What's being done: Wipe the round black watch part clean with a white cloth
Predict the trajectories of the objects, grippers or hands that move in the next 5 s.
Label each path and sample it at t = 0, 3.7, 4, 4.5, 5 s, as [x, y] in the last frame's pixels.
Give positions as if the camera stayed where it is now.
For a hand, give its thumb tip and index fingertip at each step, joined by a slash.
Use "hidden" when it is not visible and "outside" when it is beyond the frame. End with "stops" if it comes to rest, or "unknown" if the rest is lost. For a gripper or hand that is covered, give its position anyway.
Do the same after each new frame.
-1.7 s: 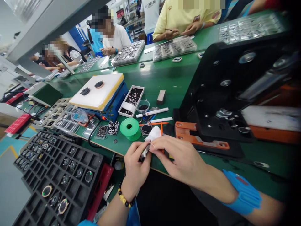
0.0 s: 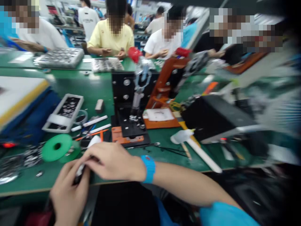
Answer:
right hand: [85, 163]/[82, 161] [77, 166]/[84, 161] [82, 159]/[85, 157] [85, 156]/[83, 159] [84, 155]/[85, 161]

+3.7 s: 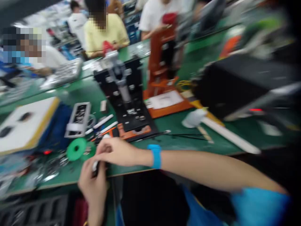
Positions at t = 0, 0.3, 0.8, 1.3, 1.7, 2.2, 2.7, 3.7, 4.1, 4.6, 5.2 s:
round black watch part: [95, 168] [92, 169] [92, 168] [92, 168] [91, 169] [88, 173] [88, 173] [90, 170] [93, 168] stops
right hand: [90, 163]/[95, 159] [94, 157]/[96, 156] [96, 155]/[95, 158] [96, 154]/[98, 159] [97, 156]/[99, 159] [93, 164]/[97, 169] [92, 164]/[97, 165] [96, 163]/[99, 163] [96, 157]/[101, 161] [96, 159]/[100, 162] [97, 159]/[101, 164]

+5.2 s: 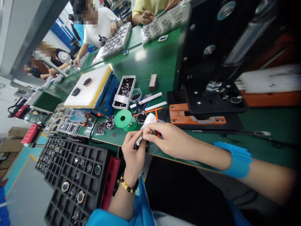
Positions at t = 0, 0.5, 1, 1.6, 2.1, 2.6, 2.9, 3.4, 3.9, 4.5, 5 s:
left hand: [144, 137]/[145, 129] [144, 137]/[145, 130] [144, 137]/[145, 130] [144, 136]/[145, 130] [143, 137]/[145, 131] [144, 137]/[144, 134] [146, 137]/[143, 133] [144, 137]/[143, 134] [141, 138]/[143, 127] [138, 138]/[143, 129] [137, 138]/[142, 127]
right hand: [144, 135]/[147, 140] [144, 135]/[148, 141] [143, 135]/[149, 141] [144, 133]/[146, 139] [145, 134]/[145, 137] [147, 137]/[148, 138] [146, 136]/[147, 135] [146, 137]/[149, 136] [147, 139]/[149, 136] [149, 142]/[151, 143] [149, 140]/[152, 144]

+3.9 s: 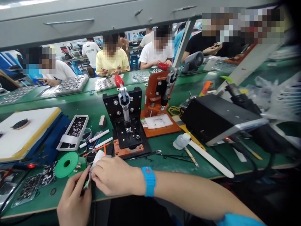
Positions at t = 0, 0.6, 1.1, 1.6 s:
round black watch part: [87, 181] [88, 184] [86, 183] [76, 187]
right hand: [93, 179]/[97, 175] [95, 182]/[98, 183] [95, 179]/[97, 183] [90, 178]/[93, 182]

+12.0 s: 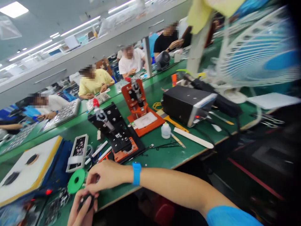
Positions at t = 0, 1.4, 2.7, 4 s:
round black watch part: [86, 202] [89, 192] [89, 193] [88, 194]
left hand: [93, 193]/[91, 188] [97, 185]/[94, 186] [94, 184]/[93, 185] [94, 184]/[93, 184]
right hand: [88, 190]/[91, 185] [93, 184]/[94, 185] [90, 186]/[95, 187] [92, 182]/[94, 184]

